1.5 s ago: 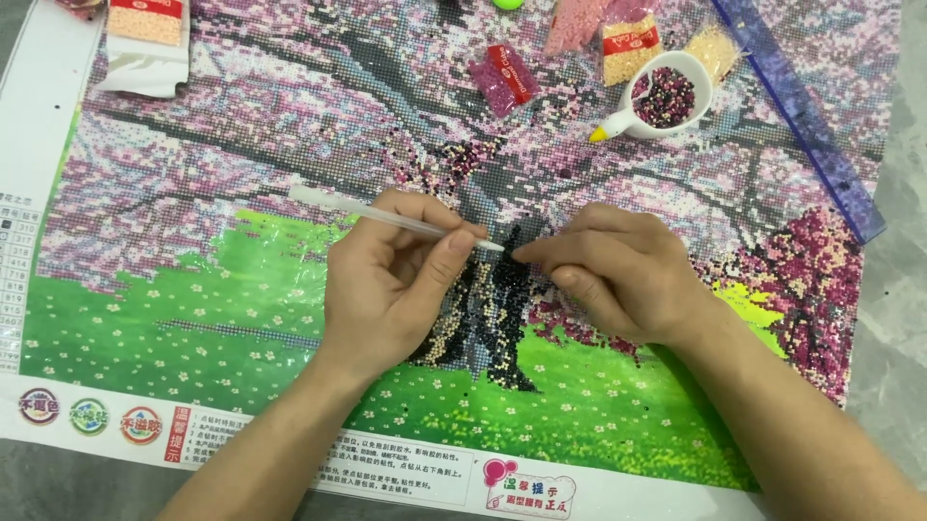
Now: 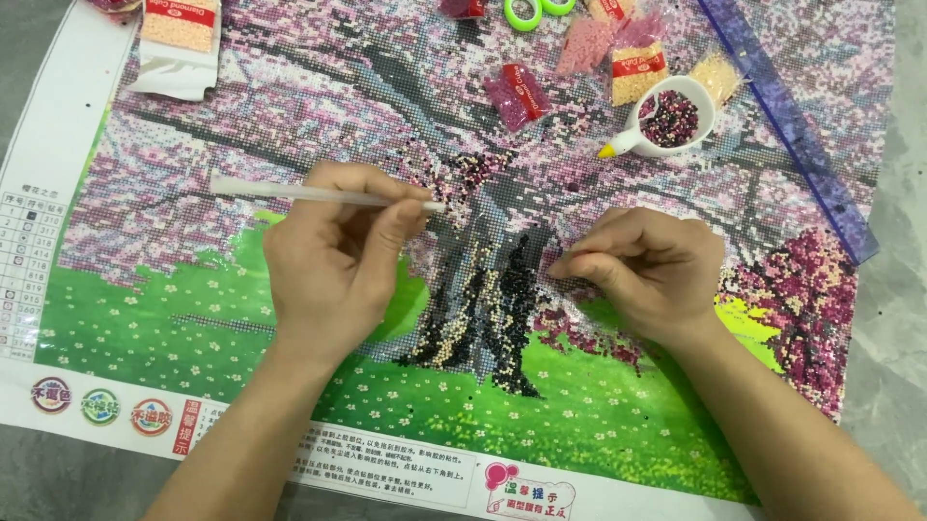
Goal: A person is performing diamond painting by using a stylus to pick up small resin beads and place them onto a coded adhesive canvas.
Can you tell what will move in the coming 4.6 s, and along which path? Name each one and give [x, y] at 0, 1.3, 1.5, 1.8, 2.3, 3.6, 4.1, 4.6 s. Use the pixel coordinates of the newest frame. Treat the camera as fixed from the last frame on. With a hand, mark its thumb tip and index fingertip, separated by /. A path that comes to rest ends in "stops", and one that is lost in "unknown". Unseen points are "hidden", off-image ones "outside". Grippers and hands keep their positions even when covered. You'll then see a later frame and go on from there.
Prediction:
translucent white stylus pen: [327, 195] [378, 197] [397, 210] [417, 232] [455, 263] [452, 256] [431, 253] [438, 257]
left hand: [413, 198]/[407, 196] [451, 223]/[444, 217] [455, 243]/[453, 229] [488, 264]/[482, 252] [502, 280]/[500, 268] [501, 271]/[496, 267] [490, 263]/[486, 260] [491, 267]/[488, 271]
right hand: [567, 271]/[573, 260] [580, 249]/[567, 250] [582, 245]/[568, 250] [580, 246]/[567, 250] [575, 248]/[566, 252] [560, 261]/[549, 261] [516, 319]/[513, 292] [515, 317]/[513, 294]

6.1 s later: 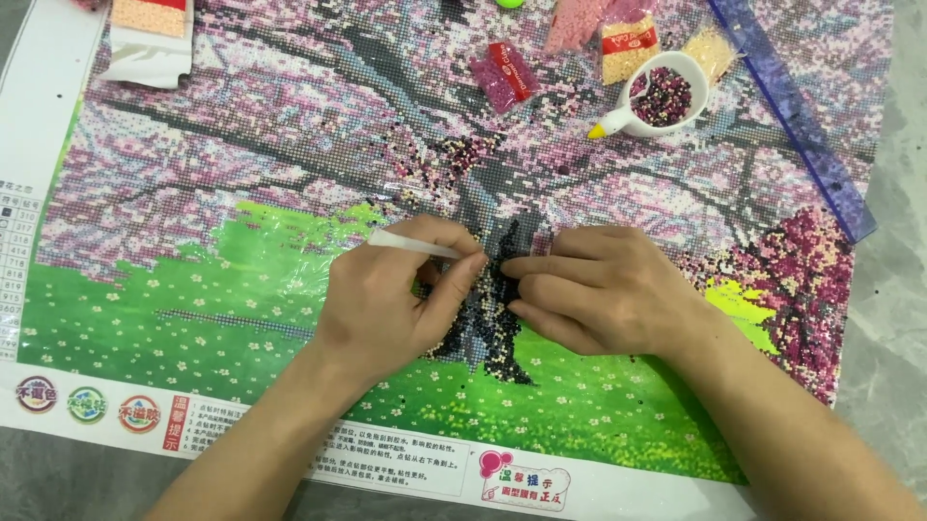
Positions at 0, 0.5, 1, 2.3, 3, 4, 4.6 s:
translucent white stylus pen: [427, 247] [369, 218] [321, 141] [292, 183] stops
transparent blue ruler: [791, 107] [791, 107] [791, 107] [725, 77] [460, 257] [547, 263] [540, 279]
left hand: [476, 258]/[475, 259] [442, 233]/[439, 224] [317, 188]/[303, 158] [365, 205]/[338, 161] [270, 163]/[268, 117] [422, 282]/[481, 256] [439, 299]/[459, 282]
right hand: [508, 308]/[531, 300] [505, 310]/[530, 303] [729, 120]/[709, 142] [820, 87]/[830, 112] [613, 242]/[611, 242] [518, 326]/[536, 315] [512, 334]/[522, 315]

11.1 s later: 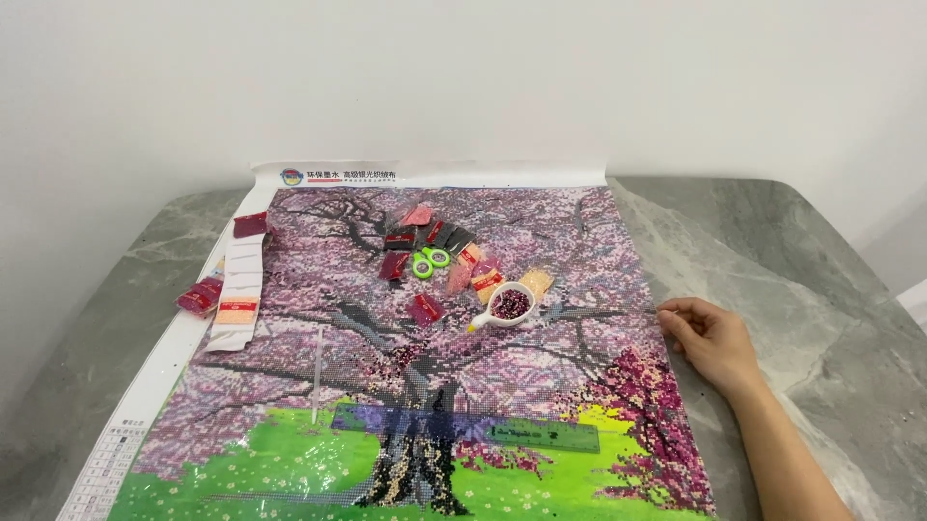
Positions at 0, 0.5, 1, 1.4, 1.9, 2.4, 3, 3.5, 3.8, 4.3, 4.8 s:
translucent white stylus pen: [317, 373] [317, 373] [317, 373] [316, 359] [360, 307] [414, 401] [417, 410] [409, 412] [407, 404] [413, 415] [393, 434]
right hand: [665, 312]/[662, 307] [667, 311]/[664, 333] [672, 305]/[668, 321] [687, 300]/[678, 292] [613, 300]/[611, 281] [524, 394]/[513, 378] [517, 395]/[506, 378] [509, 396]/[495, 379] [509, 395]/[498, 380] [512, 396]/[501, 379] [511, 410]/[503, 391]

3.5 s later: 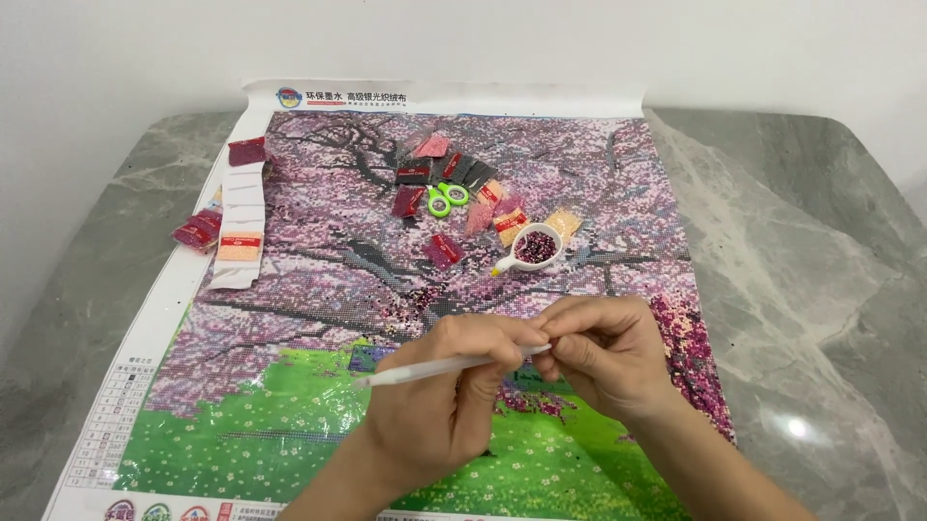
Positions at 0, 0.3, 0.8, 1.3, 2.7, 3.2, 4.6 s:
translucent white stylus pen: [452, 365] [449, 356] [457, 368] [438, 389] [436, 388] [441, 382] [443, 308]
small red wax piece: [553, 343] [554, 343] [559, 346] [560, 356] [562, 360] [558, 355] [576, 336]
left hand: [499, 358]/[514, 353] [497, 358]/[508, 352] [498, 367]/[512, 361] [494, 377]/[503, 371] [493, 379]/[506, 375] [492, 372]/[505, 367] [495, 341]/[490, 324]
right hand: [558, 350]/[544, 332] [558, 348]/[547, 333] [564, 350]/[552, 332] [564, 366]/[556, 346] [567, 367]/[558, 348] [565, 359]/[555, 344] [581, 342]/[572, 327]

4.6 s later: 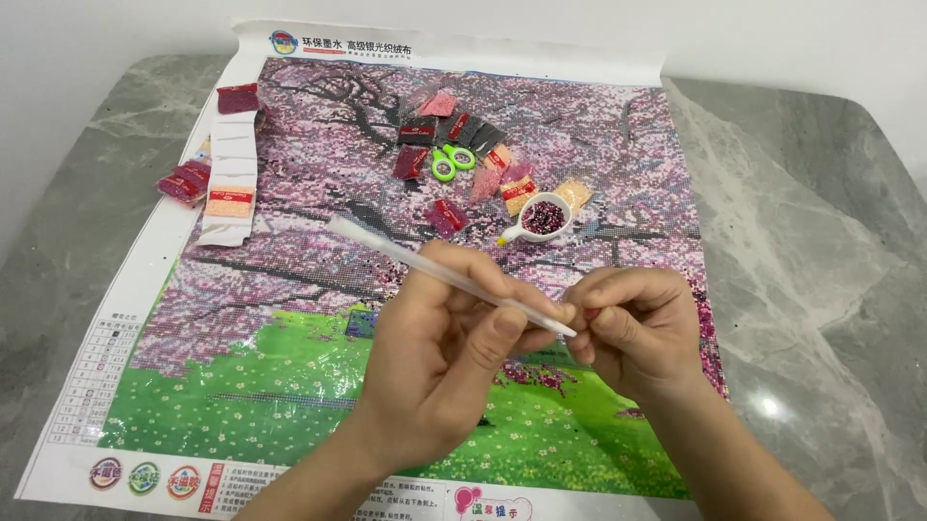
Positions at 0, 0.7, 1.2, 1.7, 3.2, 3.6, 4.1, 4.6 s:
translucent white stylus pen: [452, 278] [480, 272] [350, 303] [371, 311] [390, 308] [361, 289] [354, 284] [375, 294]
transparent blue ruler: [361, 323] [361, 323] [361, 323] [437, 290] [493, 384] stops
small red wax piece: [591, 314] [590, 345] hidden hidden hidden hidden hidden hidden
left hand: [514, 316]/[508, 298] [507, 298]/[504, 285] [396, 310]/[396, 304] [413, 310]/[418, 309] [414, 311]/[418, 310] [394, 296]/[398, 298] [387, 294]/[398, 301] [411, 308]/[413, 313]
right hand: [597, 320]/[588, 304] [594, 351]/[588, 332] [495, 329]/[490, 322] [487, 365]/[483, 358] [482, 394]/[478, 391] [482, 393]/[477, 390] [482, 392]/[477, 389] [503, 375]/[495, 373]

